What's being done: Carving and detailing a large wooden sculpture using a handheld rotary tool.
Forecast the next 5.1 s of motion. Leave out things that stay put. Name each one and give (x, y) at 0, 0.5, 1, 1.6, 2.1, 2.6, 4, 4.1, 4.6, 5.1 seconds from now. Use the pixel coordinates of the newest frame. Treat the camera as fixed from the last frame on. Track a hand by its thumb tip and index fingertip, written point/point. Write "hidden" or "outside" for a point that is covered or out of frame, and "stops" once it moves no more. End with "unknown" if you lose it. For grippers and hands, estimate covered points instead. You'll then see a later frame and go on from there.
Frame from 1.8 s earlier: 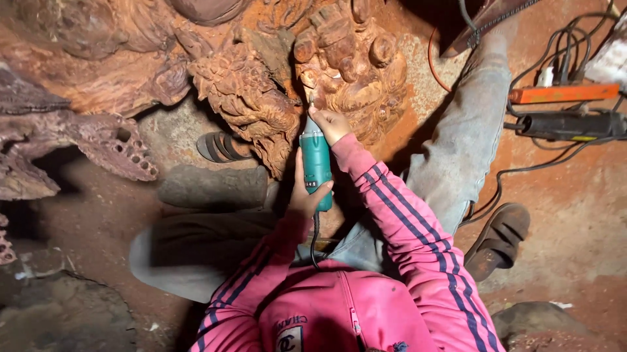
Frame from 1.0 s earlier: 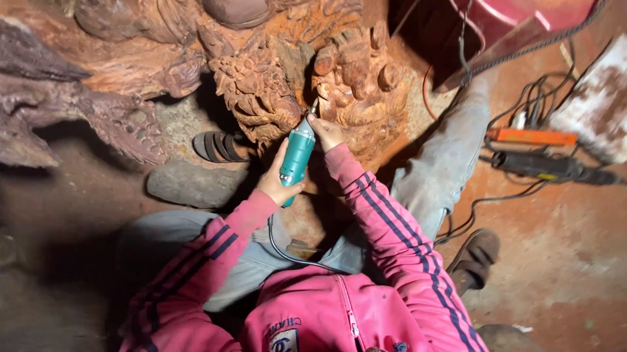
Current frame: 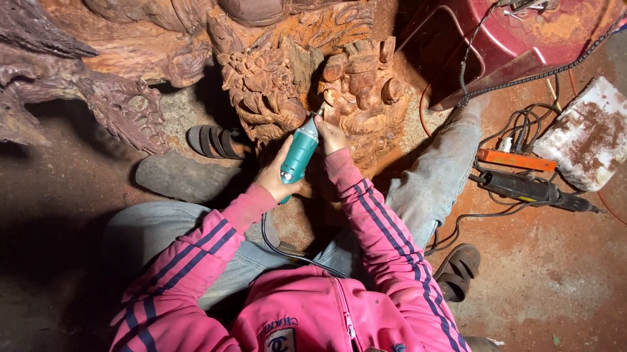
teal corded rotary tool: (299, 156) (300, 156) (299, 156) (299, 158) (301, 159) (305, 160) (323, 200) (322, 201) (290, 181) (294, 185)
left hand: (307, 185)/(297, 136) (308, 187)/(297, 136) (305, 187)/(299, 137) (303, 189)/(298, 140) (308, 189)/(300, 138) (311, 191)/(299, 142) (324, 228)/(317, 181) (324, 228)/(317, 181) (282, 214)/(298, 163) (287, 215)/(294, 167)
right hand: (318, 117)/(312, 125) (317, 117)/(311, 129) (319, 120)/(315, 135) (318, 123)/(318, 138) (320, 121)/(318, 137) (322, 121)/(318, 135) (340, 160)/(335, 172) (340, 160)/(335, 172) (315, 154)/(308, 155) (318, 152)/(312, 158)

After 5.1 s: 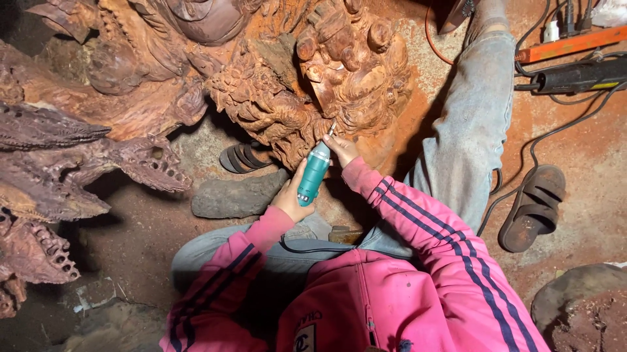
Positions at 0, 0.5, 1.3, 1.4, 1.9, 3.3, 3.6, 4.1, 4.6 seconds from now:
teal corded rotary tool: (313, 174) (312, 158) (307, 145) (307, 145) (309, 143) (306, 141) (311, 143) (312, 145) (323, 138)
left hand: (314, 204)/(305, 158) (328, 185)/(299, 140) (321, 170)/(292, 125) (322, 171)/(295, 125) (323, 169)/(296, 123) (319, 168)/(294, 120) (321, 170)/(297, 122) (324, 172)/(297, 126) (337, 169)/(307, 124)
right hand: (327, 134)/(324, 143) (311, 113)/(315, 130) (311, 101)/(313, 116) (312, 100)/(313, 115) (313, 97)/(316, 114) (313, 96)/(317, 115) (317, 98)/(321, 117) (315, 100)/(318, 118) (320, 91)/(322, 109)

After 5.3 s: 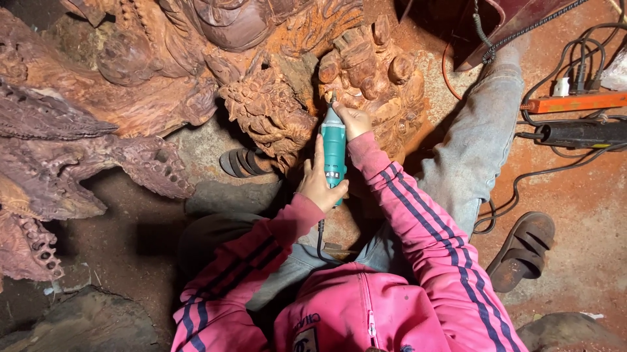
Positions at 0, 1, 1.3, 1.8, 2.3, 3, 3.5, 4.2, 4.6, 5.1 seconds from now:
teal corded rotary tool: (334, 153) (332, 156) (330, 158) (328, 159) (326, 161) (355, 212) (363, 224) (349, 229) (297, 213) (282, 190)
left hand: (347, 183)/(316, 136) (342, 189)/(317, 143) (341, 190)/(316, 144) (337, 194)/(314, 147) (337, 195)/(311, 150) (369, 247)/(346, 200) (372, 269)/(358, 217) (367, 262)/(337, 213) (303, 242)/(292, 192) (272, 219)/(281, 175)
right hand: (336, 104)/(336, 122) (335, 109)/(337, 130) (334, 110)/(338, 132) (333, 114)/(333, 133) (331, 116)/(329, 132) (356, 170)/(351, 177) (362, 178)/(356, 183) (346, 178)/(343, 184) (307, 172)/(312, 175) (302, 156)/(306, 158)

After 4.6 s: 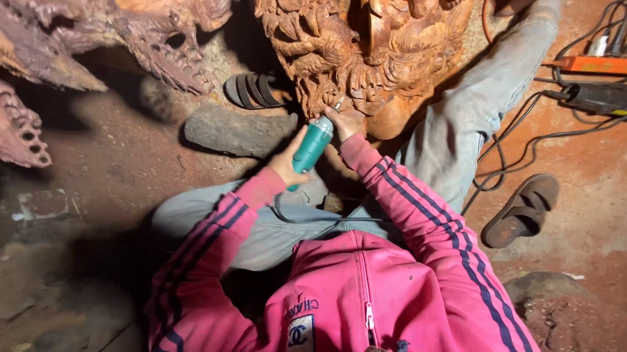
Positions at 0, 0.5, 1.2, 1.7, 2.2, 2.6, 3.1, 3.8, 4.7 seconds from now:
teal corded rotary tool: (311, 149) (290, 128) (295, 138) (344, 153) (348, 150) (344, 152) (340, 153) (339, 153) (336, 147)
left hand: (316, 177)/(310, 123) (282, 153)/(296, 106) (293, 166)/(293, 116) (366, 167)/(330, 138) (366, 163)/(333, 134) (363, 167)/(330, 137) (359, 167)/(325, 138) (355, 166)/(321, 138) (358, 157)/(322, 130)
right hand: (326, 105)/(328, 112) (314, 96)/(314, 103) (313, 106)/(314, 112) (331, 112)/(339, 127) (334, 108)/(346, 124) (332, 110)/(344, 128) (327, 110)/(342, 129) (322, 111)/(337, 130) (324, 100)/(334, 120)

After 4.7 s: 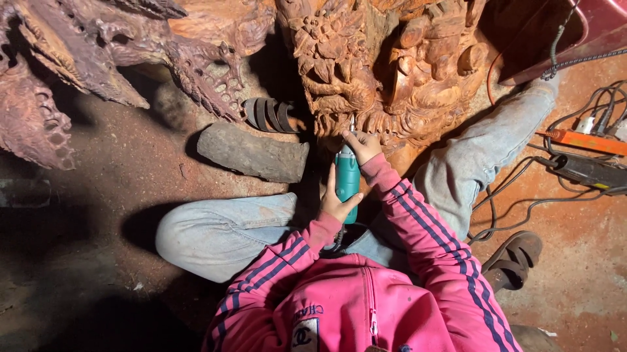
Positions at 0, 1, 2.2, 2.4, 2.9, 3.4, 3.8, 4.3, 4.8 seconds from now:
teal corded rotary tool: (347, 178) (355, 193) (401, 185) (404, 185) (402, 186) stops
left hand: (367, 191)/(335, 158) (375, 204)/(347, 168) (418, 200)/(396, 177) (421, 200)/(400, 178) (417, 199)/(396, 178) (416, 200)/(393, 179) (413, 200)/(391, 177) stops
right hand: (343, 131)/(349, 151) (360, 147)/(364, 168) (406, 141)/(410, 153) (407, 143)/(412, 153) (403, 139)/(411, 155) (403, 141)/(410, 157) (405, 140)/(413, 157) stops

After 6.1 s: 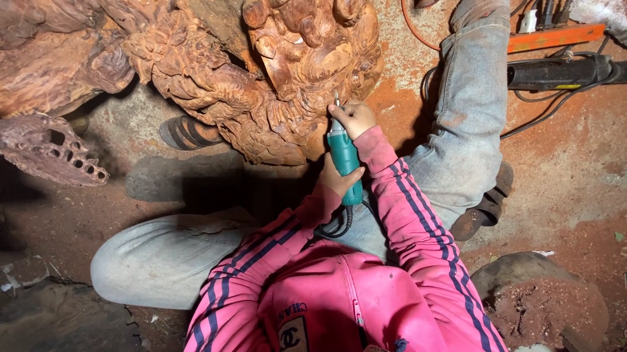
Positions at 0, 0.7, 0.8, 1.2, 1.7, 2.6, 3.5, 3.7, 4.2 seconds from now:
teal corded rotary tool: (344, 158) (343, 157) (343, 157) (340, 174) (378, 157) (375, 157) (375, 135) (372, 136) (363, 141)
left hand: (365, 167)/(341, 156) (364, 167)/(340, 155) (361, 168)/(339, 155) (360, 182)/(341, 169) (401, 159)/(377, 146) (396, 156)/(374, 144) (394, 130)/(382, 124) (392, 132)/(378, 126) (381, 132)/(365, 130)
right hand: (328, 108)/(345, 128) (330, 106)/(346, 125) (333, 104)/(348, 125) (326, 126)/(341, 140) (342, 118)/(359, 121) (340, 116)/(358, 124) (326, 91)/(355, 98) (325, 92)/(352, 100) (319, 98)/(342, 101)

